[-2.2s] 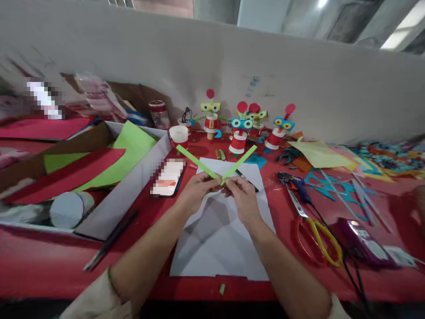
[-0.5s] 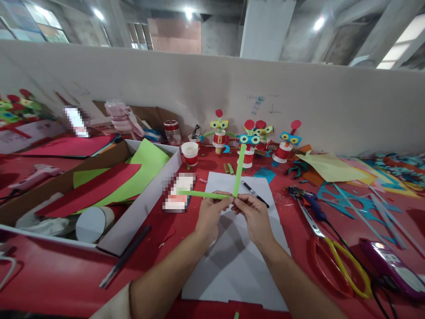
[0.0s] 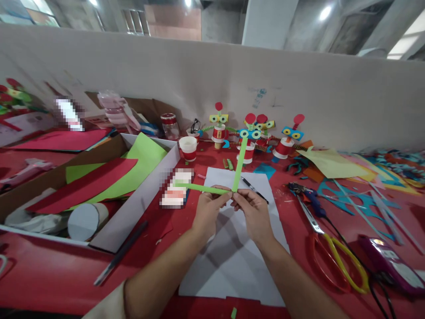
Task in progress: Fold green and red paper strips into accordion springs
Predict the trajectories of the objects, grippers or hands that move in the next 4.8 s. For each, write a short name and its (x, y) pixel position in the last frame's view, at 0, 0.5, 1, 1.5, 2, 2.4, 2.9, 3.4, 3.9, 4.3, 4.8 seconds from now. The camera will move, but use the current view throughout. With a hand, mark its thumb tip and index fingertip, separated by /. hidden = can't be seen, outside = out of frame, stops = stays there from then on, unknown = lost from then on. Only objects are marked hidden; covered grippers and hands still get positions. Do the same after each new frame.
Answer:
left hand: (233, 194)/(230, 195) (235, 196)/(231, 194) (233, 197)/(228, 191) (233, 192)/(228, 187) (238, 199)/(236, 191) (231, 194)/(227, 186) (234, 193)/(231, 189) (236, 195)/(233, 193) (235, 193)/(232, 193) (238, 196)/(235, 193) (232, 192)/(228, 189)
right hand: (235, 194)/(233, 194) (238, 193)/(237, 194) (232, 198)/(233, 192) (232, 196)/(231, 191) (235, 196)/(234, 195) (228, 201)/(229, 191) (232, 197)/(228, 192) (237, 193)/(235, 193) (239, 193)/(236, 194) (240, 192)/(237, 196) (234, 197)/(234, 199)

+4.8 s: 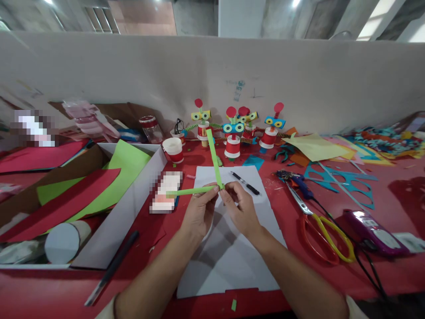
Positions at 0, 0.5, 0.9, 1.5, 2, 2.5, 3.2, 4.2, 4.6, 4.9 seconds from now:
left hand: (219, 187)/(216, 185) (221, 189)/(217, 189) (222, 188)/(219, 188) (222, 191)/(220, 194) (219, 187)/(217, 188) (222, 187)/(221, 189) (224, 189)/(224, 190) (222, 191)/(220, 188) stops
right hand: (222, 192)/(223, 194) (221, 194)/(222, 201) (224, 191)/(223, 200) (223, 194)/(224, 205) (221, 193)/(223, 183) (223, 190)/(221, 186) (227, 187)/(225, 186) (224, 188)/(225, 188) (221, 193)/(223, 189) (222, 194)/(220, 189)

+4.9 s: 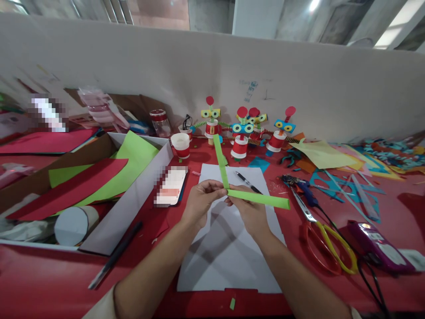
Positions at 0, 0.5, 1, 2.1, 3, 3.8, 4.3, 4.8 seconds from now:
joined green paper strips: (228, 191) (227, 186) (227, 189) (226, 188) (249, 182) (230, 189) (222, 185) (228, 187)
left hand: (228, 190)/(223, 187) (228, 188)/(224, 184) (231, 188)/(229, 190) (228, 189)/(223, 191) (235, 202)/(239, 194) (233, 191)/(231, 187) (225, 184)/(223, 188) (229, 189)/(226, 189)
right hand: (228, 193)/(226, 188) (228, 190)/(225, 190) (227, 191)/(229, 186) (223, 192)/(223, 199) (246, 185)/(244, 190) (227, 190)/(224, 193) (225, 193)/(226, 182) (227, 191)/(225, 187)

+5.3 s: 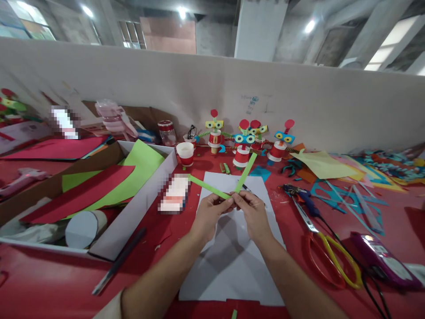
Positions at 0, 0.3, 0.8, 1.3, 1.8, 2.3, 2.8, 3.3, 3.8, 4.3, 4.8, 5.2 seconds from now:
left hand: (236, 198)/(235, 195) (234, 196)/(232, 195) (230, 194)/(226, 193) (231, 196)/(225, 193) (232, 194)/(227, 194) (234, 195)/(230, 196) (233, 194)/(230, 195) (234, 197)/(233, 194) (232, 196)/(230, 196) (232, 198)/(228, 197) (232, 197)/(227, 197) (232, 196)/(224, 195)

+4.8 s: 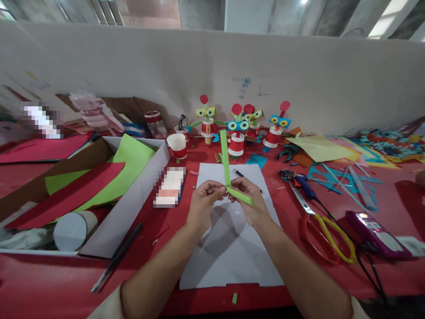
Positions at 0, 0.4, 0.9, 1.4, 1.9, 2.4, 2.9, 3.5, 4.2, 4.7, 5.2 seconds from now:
left hand: (227, 188)/(222, 188) (227, 187)/(220, 187) (225, 185)/(220, 178) (226, 186)/(222, 185) (230, 187)/(228, 183) (224, 184)/(221, 187) (226, 185)/(221, 187) (225, 185)/(220, 186) (228, 185)/(227, 188) stops
right hand: (226, 187)/(230, 187) (226, 187)/(225, 186) (229, 185)/(229, 182) (227, 186)/(227, 186) (228, 187)/(226, 187) (225, 192)/(222, 189) (226, 191)/(223, 189) (222, 191)/(220, 187) (227, 189)/(227, 185) stops

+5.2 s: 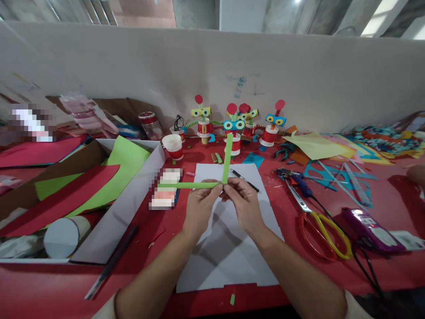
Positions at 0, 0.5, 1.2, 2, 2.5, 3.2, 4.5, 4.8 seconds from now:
right hand: (226, 186)/(224, 183) (227, 183)/(226, 183) (226, 184)/(227, 183) (223, 191)/(224, 187) (221, 192)/(218, 183) (220, 192)/(219, 185) (224, 187)/(221, 189) (225, 188)/(222, 192)

